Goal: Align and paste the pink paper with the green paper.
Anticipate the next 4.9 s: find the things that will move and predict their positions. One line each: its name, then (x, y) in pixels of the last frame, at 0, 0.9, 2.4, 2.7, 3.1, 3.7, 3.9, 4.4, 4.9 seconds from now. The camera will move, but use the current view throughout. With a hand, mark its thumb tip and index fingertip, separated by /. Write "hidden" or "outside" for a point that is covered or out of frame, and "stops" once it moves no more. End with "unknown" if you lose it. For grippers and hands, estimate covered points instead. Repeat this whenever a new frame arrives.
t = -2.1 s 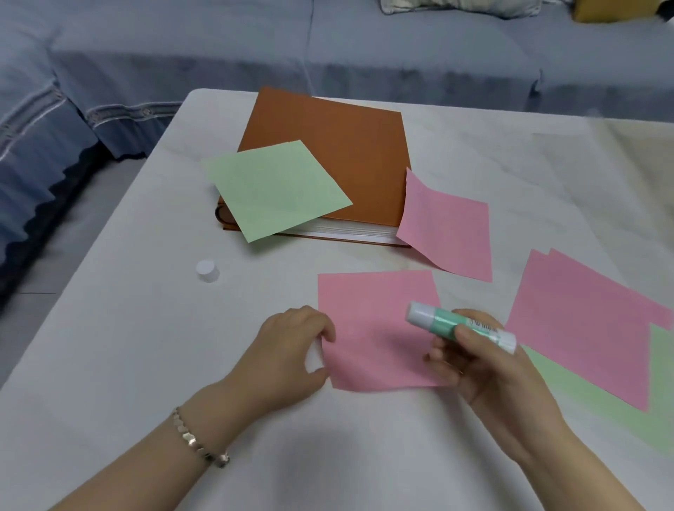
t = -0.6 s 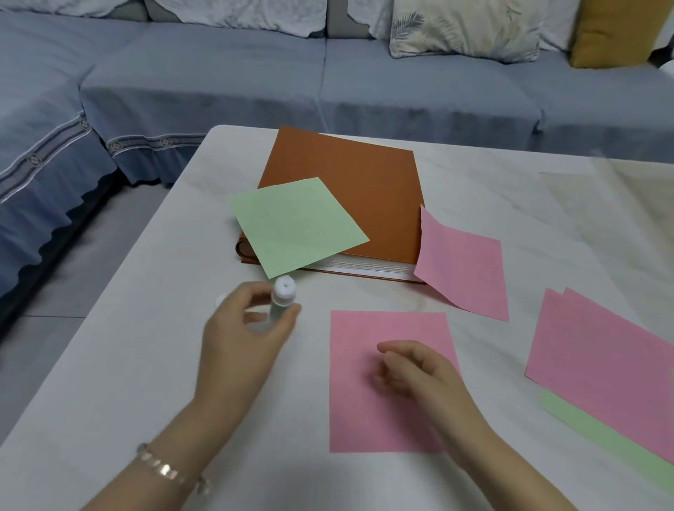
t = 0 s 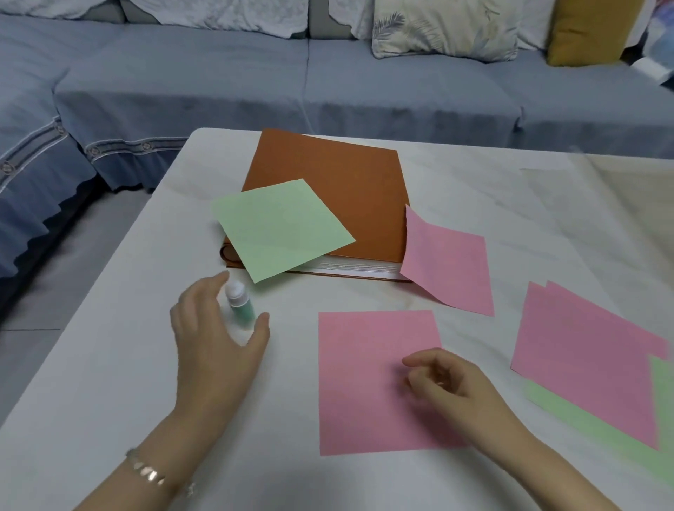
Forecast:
pink square paper: (588, 360) (601, 360) (402, 336) (402, 347) (395, 362) (396, 370) stops
left hand: (261, 316)/(231, 277) (467, 358)/(479, 361) (341, 351)/(346, 344) (337, 382)/(343, 375) (331, 406)/(345, 404) (332, 426)/(342, 409) (333, 429)/(342, 410) (332, 429)/(342, 412) (328, 432)/(338, 417)
right hand: (406, 375)/(396, 370) (547, 367)/(541, 368) (453, 374)/(436, 377) (449, 374)/(447, 383) (440, 385)/(445, 392) (442, 393)/(443, 393) (441, 394)/(442, 391) (440, 396)/(441, 398) (440, 396)/(444, 399)

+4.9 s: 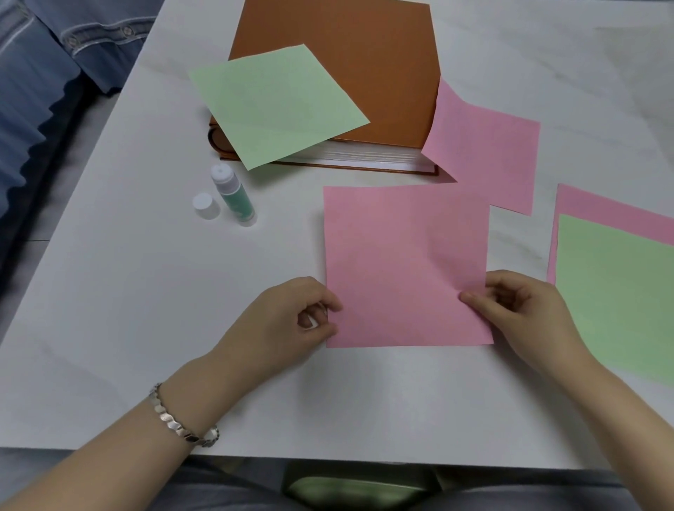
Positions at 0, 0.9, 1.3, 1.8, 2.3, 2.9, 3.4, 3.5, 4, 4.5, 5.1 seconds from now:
left hand: (332, 327)/(341, 313) (334, 330)/(346, 311) (334, 329)/(347, 310) (334, 329)/(341, 305) (363, 303)/(351, 296) (367, 289)/(344, 255) (366, 288)/(348, 257) (364, 274)/(352, 256) (389, 263)/(398, 229) (397, 264)/(399, 232) (415, 274)/(408, 243)
right hand: (456, 295)/(460, 298) (465, 312)/(471, 277) (465, 311)/(468, 282) (464, 313)/(461, 276) (467, 313)/(469, 261) (395, 300)/(383, 284) (386, 235)/(385, 202) (389, 232)/(391, 214) (427, 245)/(426, 229) (433, 244)/(440, 221) (449, 278)/(451, 255)

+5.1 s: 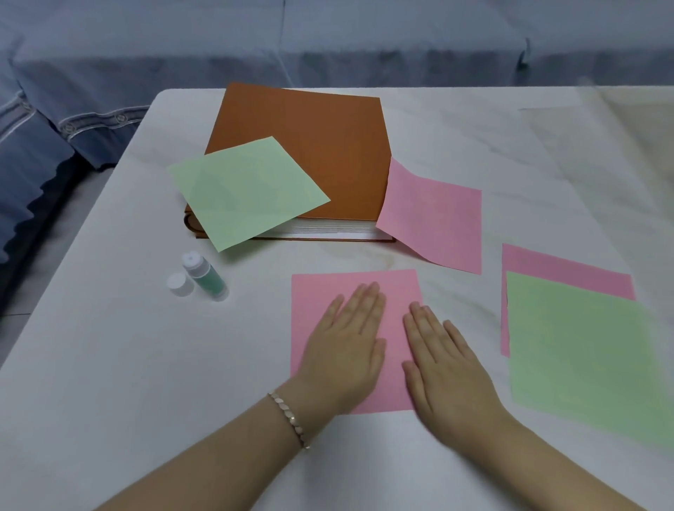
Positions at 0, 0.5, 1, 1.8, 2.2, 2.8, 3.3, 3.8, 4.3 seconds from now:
pink square paper: hidden hidden hidden (368, 327) (359, 339) stops
left hand: (379, 338)/(373, 306) (329, 305)/(310, 262) (327, 334)/(338, 319) (316, 289)/(324, 259) (333, 318)/(323, 304) (327, 329)/(319, 296) (387, 316)/(385, 289) (311, 307)/(302, 279) (322, 328)/(313, 308)
right hand: (409, 342)/(414, 317) (412, 346)/(408, 320) (412, 326)/(418, 330) (413, 321)/(399, 287) (355, 329)/(353, 316) (385, 313)/(387, 282) (399, 310)/(403, 281) (401, 309)/(405, 281) (354, 331)/(361, 307)

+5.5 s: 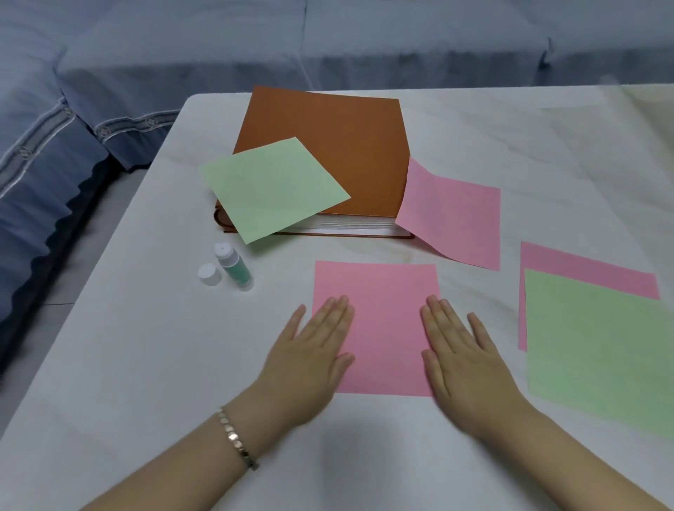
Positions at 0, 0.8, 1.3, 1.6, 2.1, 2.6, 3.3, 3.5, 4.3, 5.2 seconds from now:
light green square paper: (274, 188) (270, 187) (270, 189) (270, 188) (351, 235) (392, 331) (396, 339) (396, 339) (396, 339) hidden
light green square paper: (600, 348) (600, 348) (600, 348) (600, 348) (600, 348) (600, 348) (585, 346) (602, 338) (432, 326) (414, 322)
left hand: (347, 336)/(341, 311) (306, 328)/(321, 313) (306, 331)/(322, 315) (306, 330)/(321, 315) (294, 320)/(309, 302) (340, 351)/(328, 327) (342, 353)/(328, 330) (362, 334)/(356, 306) (387, 293)/(371, 281) (323, 352)/(328, 321)
right hand: (429, 334)/(430, 308) (320, 188)/(345, 178) (319, 207)/(342, 197) (319, 210)/(330, 198) (408, 267)/(419, 262) (454, 389)/(462, 352) (526, 360)/(540, 339) (547, 333)/(550, 329) (500, 284)/(468, 307) (450, 339)/(441, 343)

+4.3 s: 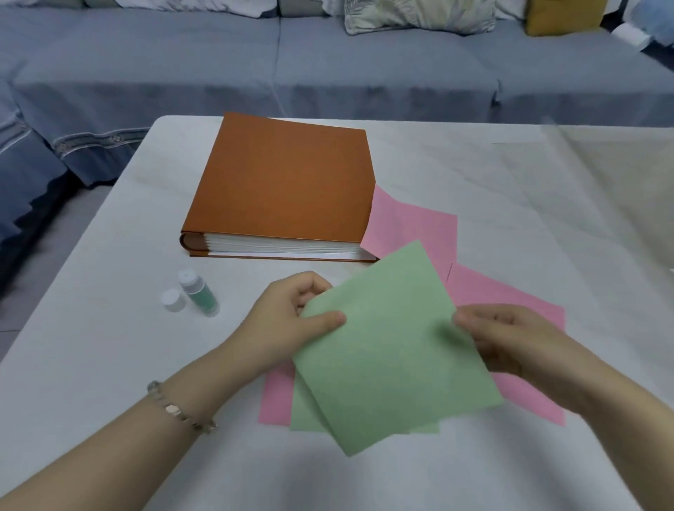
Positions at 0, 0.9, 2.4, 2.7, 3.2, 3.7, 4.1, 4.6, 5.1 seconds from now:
light green square paper: (392, 348) (366, 347) (355, 353) (357, 354) (356, 358) (362, 355) stops
left hand: (350, 317)/(335, 306) (289, 376)/(295, 345) (294, 403)/(299, 379) (292, 405)/(297, 385) (312, 409)/(293, 396) stops
right hand: (449, 309)/(425, 329) (410, 359)/(403, 363) (402, 365)/(395, 365) (400, 366)/(392, 368) (410, 380)/(402, 364) (420, 397)/(427, 391) (422, 394)/(419, 394) (424, 398)/(422, 400) (427, 400)/(421, 399)

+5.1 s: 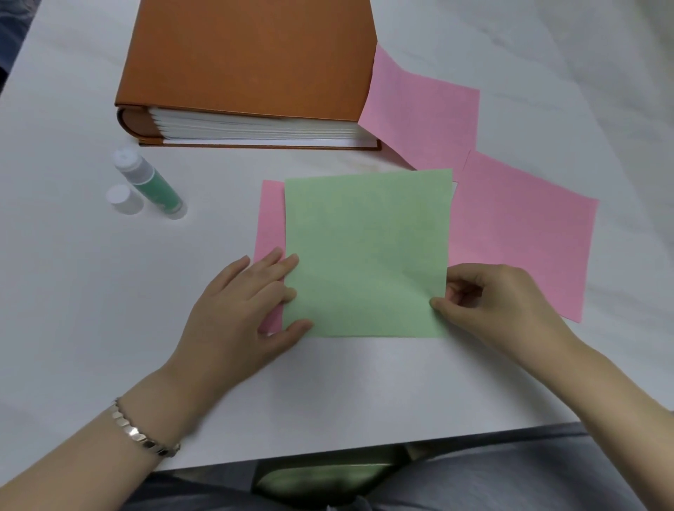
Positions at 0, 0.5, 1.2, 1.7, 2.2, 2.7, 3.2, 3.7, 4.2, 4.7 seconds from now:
left hand: (307, 318)/(285, 303) (361, 329)/(371, 301) (392, 332)/(392, 301) (393, 334)/(393, 312) (378, 346)/(405, 324) (374, 327)/(384, 299) (332, 259)/(324, 234) (328, 269)/(328, 235) (330, 253)/(323, 230) (375, 241)/(371, 210)
right hand: (436, 303)/(430, 302) (434, 302)/(426, 289) (435, 303)/(429, 285) (436, 307)/(430, 293) (419, 334)/(442, 239) (404, 322)/(402, 279) (379, 274)/(373, 258) (348, 210)/(352, 199) (404, 212)/(407, 201) (404, 212)/(406, 197)

